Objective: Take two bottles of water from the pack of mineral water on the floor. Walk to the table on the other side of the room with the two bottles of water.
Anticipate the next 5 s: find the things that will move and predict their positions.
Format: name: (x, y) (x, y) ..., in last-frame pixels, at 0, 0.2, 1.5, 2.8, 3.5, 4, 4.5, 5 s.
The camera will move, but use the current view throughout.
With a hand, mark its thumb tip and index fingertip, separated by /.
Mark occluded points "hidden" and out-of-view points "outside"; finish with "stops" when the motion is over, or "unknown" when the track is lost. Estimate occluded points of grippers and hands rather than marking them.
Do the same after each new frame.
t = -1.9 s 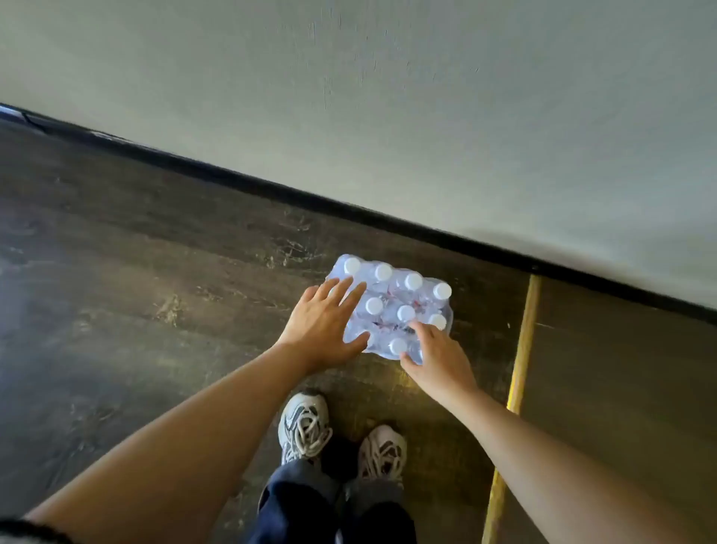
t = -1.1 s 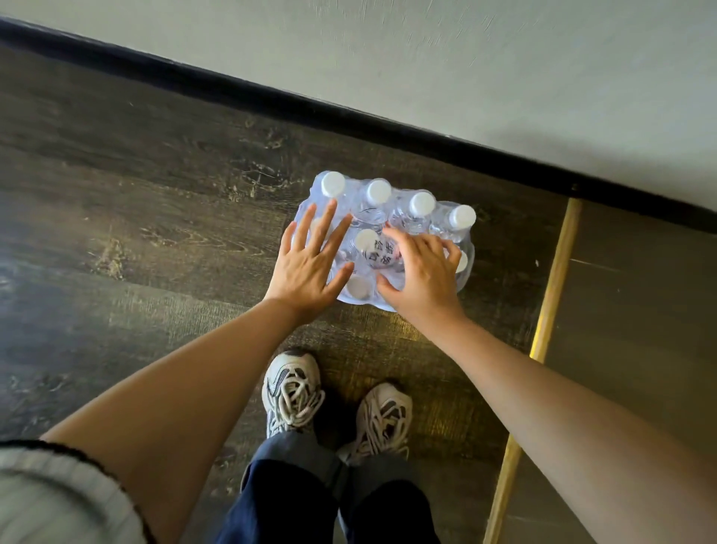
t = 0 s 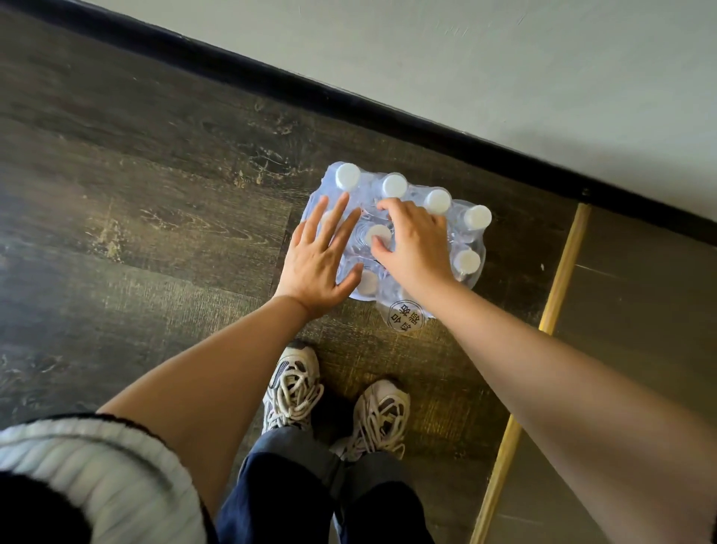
clear water bottle with white cap and red label: (376, 238) (371, 240) (350, 244) (443, 247) (412, 187) hidden hidden hidden
clear water bottle with white cap and red label: (425, 252) (425, 252) (425, 252) (537, 272) (522, 209) hidden hidden hidden
left hand: (361, 260)/(354, 208) (361, 262)/(355, 211) (380, 274)/(347, 207) (463, 286)/(438, 216) (461, 232)/(404, 165) unknown
right hand: (376, 232)/(381, 204) (364, 247)/(365, 217) (404, 256)/(420, 220) (514, 297)/(550, 255) (463, 263)/(493, 206) unknown

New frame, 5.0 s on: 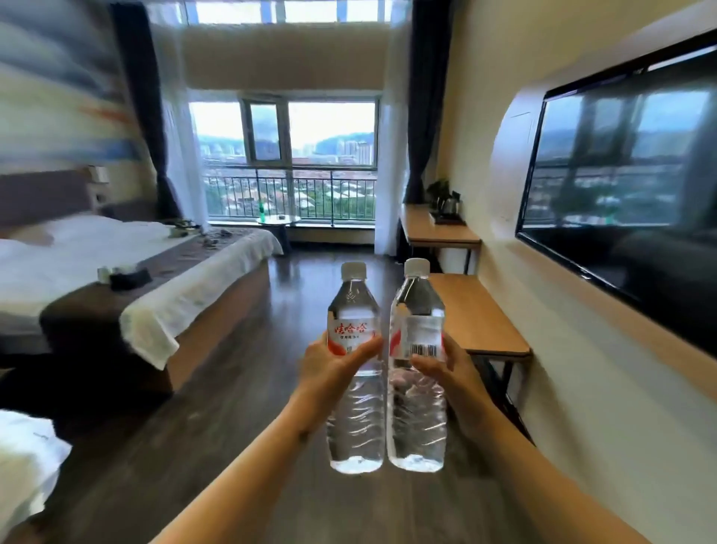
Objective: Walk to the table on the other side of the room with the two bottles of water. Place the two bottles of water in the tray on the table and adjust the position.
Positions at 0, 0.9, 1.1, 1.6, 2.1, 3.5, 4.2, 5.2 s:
clear water bottle with white cap and red label: (354, 370) (321, 210) (314, 203) (345, 191) (347, 177) (452, 204) (459, 209) (454, 203)
clear water bottle with white cap and red label: (417, 367) (342, 207) (333, 199) (357, 188) (361, 177) (454, 205) (462, 213) (454, 205)
left hand: (384, 342)/(366, 339) (329, 200)/(322, 202) (320, 195)/(315, 195) (350, 185)/(348, 187) (352, 173)/(349, 174) (451, 203)/(456, 203) (456, 210)/(462, 208) (458, 199)/(462, 198)
right hand: (410, 364)/(409, 332) (340, 205)/(341, 201) (331, 199)/(332, 195) (355, 188)/(358, 186) (359, 176)/(362, 176) (449, 207)/(457, 205) (456, 215)/(468, 213) (460, 201)/(461, 201)

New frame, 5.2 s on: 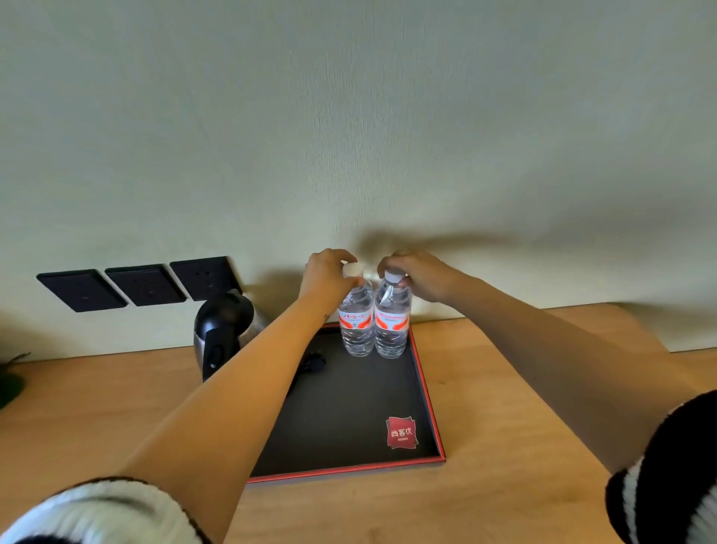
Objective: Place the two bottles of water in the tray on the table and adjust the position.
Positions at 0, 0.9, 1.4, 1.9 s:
right hand: (404, 279)/(386, 274) (384, 276)/(397, 262) (387, 289)/(391, 266) (395, 284)/(393, 271)

